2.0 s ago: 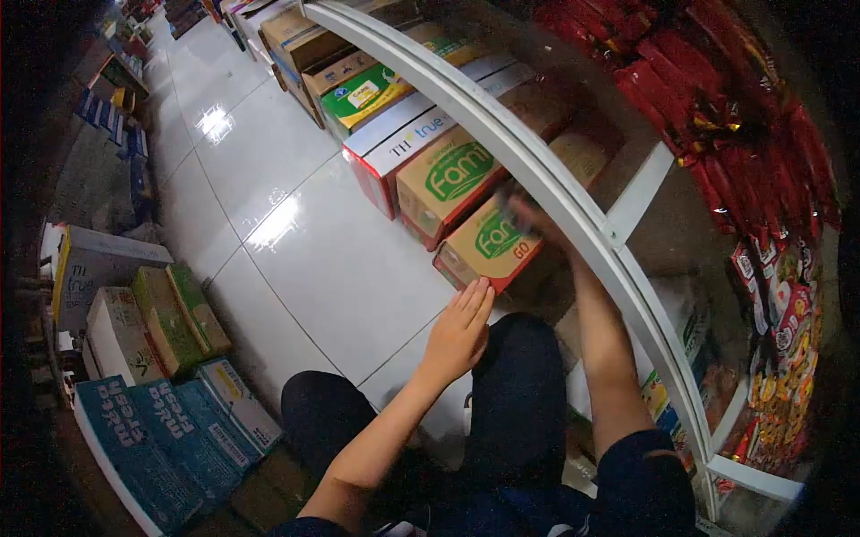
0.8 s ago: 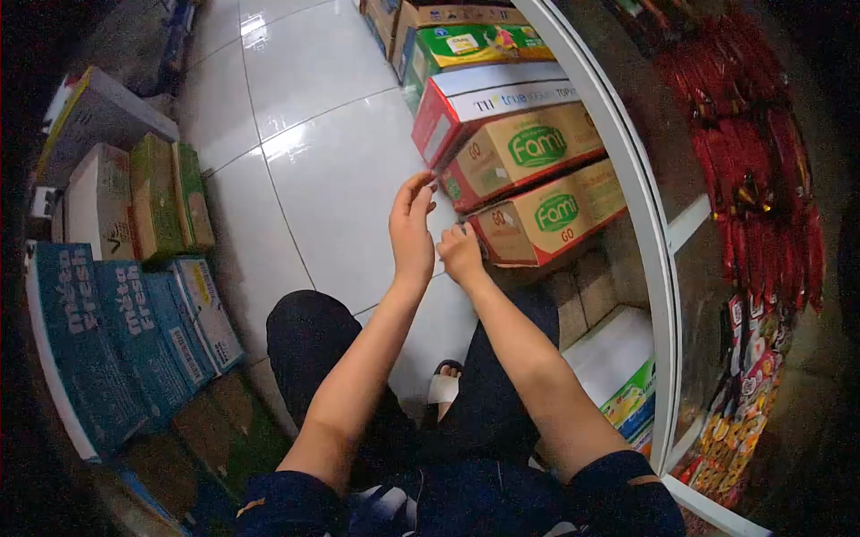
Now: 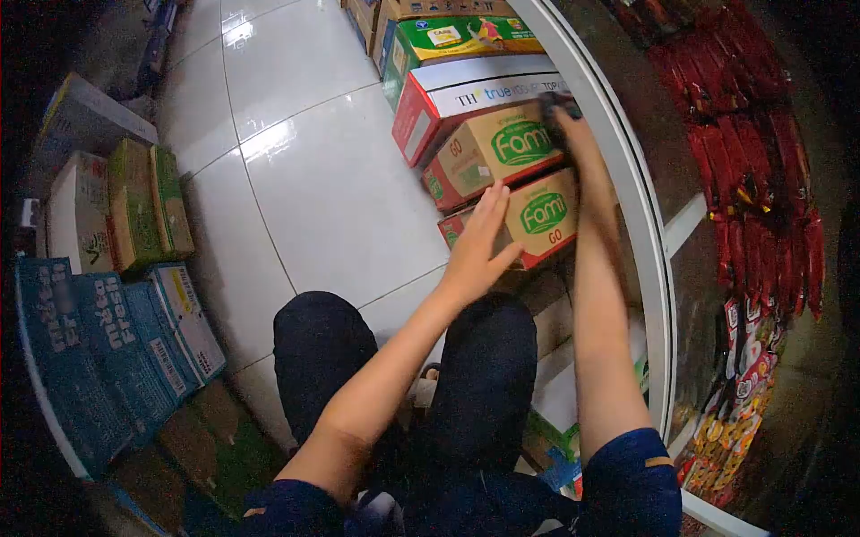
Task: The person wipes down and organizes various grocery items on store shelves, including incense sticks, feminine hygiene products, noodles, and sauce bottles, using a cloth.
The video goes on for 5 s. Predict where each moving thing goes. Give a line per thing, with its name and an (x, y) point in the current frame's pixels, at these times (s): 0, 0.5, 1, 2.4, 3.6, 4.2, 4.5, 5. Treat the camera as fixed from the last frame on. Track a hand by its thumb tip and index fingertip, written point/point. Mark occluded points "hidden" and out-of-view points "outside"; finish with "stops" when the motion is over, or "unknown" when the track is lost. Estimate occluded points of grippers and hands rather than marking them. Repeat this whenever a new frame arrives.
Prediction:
dark gray cleaning cloth: (556, 114) (512, 138) (443, 179) (447, 211) (415, 144) (460, 244) (477, 278) (467, 272)
left hand: (517, 244)/(503, 188) (504, 151)/(494, 123) (438, 170)/(427, 154) (450, 198)/(444, 167) (411, 144)/(399, 122) (454, 231)/(467, 216) (460, 253)/(465, 250) unknown
right hand: (533, 119)/(542, 101) (573, 148)/(556, 127) (533, 131)/(527, 134) (521, 130)/(518, 136) (515, 135)/(519, 140) (447, 252)/(468, 202) (462, 280)/(486, 243) (456, 264)/(470, 236)

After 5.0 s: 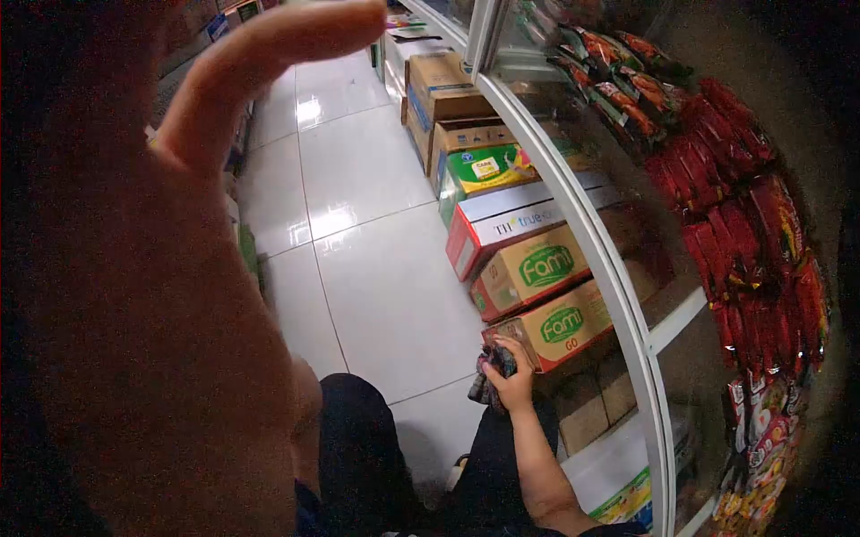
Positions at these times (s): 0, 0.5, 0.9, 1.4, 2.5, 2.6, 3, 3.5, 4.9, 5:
dark gray cleaning cloth: (493, 372) (727, 449) (697, 381) (699, 507) (684, 516) (693, 485) (709, 434) (672, 259) (621, 160) (569, 102)
right hand: (485, 365)/(498, 344) (728, 444)/(757, 435) (686, 383)/(705, 365) (700, 488)/(708, 487) (697, 492)/(704, 491) (701, 464)/(711, 459) (724, 477)/(739, 459) (682, 496)/(710, 473) (682, 487)/(710, 466) (685, 486)/(714, 466)

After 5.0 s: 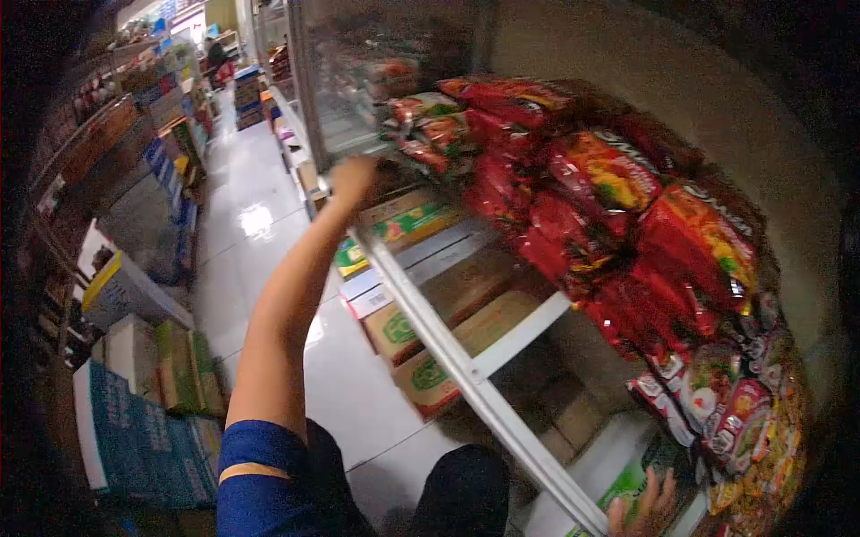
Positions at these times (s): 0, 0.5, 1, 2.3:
dark gray cleaning cloth: (386, 175) (590, 442) (599, 438) outside
left hand: (390, 180)/(383, 169) (620, 475)/(611, 426) (531, 378)/(540, 339) unknown
right hand: (618, 501)/(655, 469) (617, 507)/(657, 474) (530, 505)/(575, 446) outside

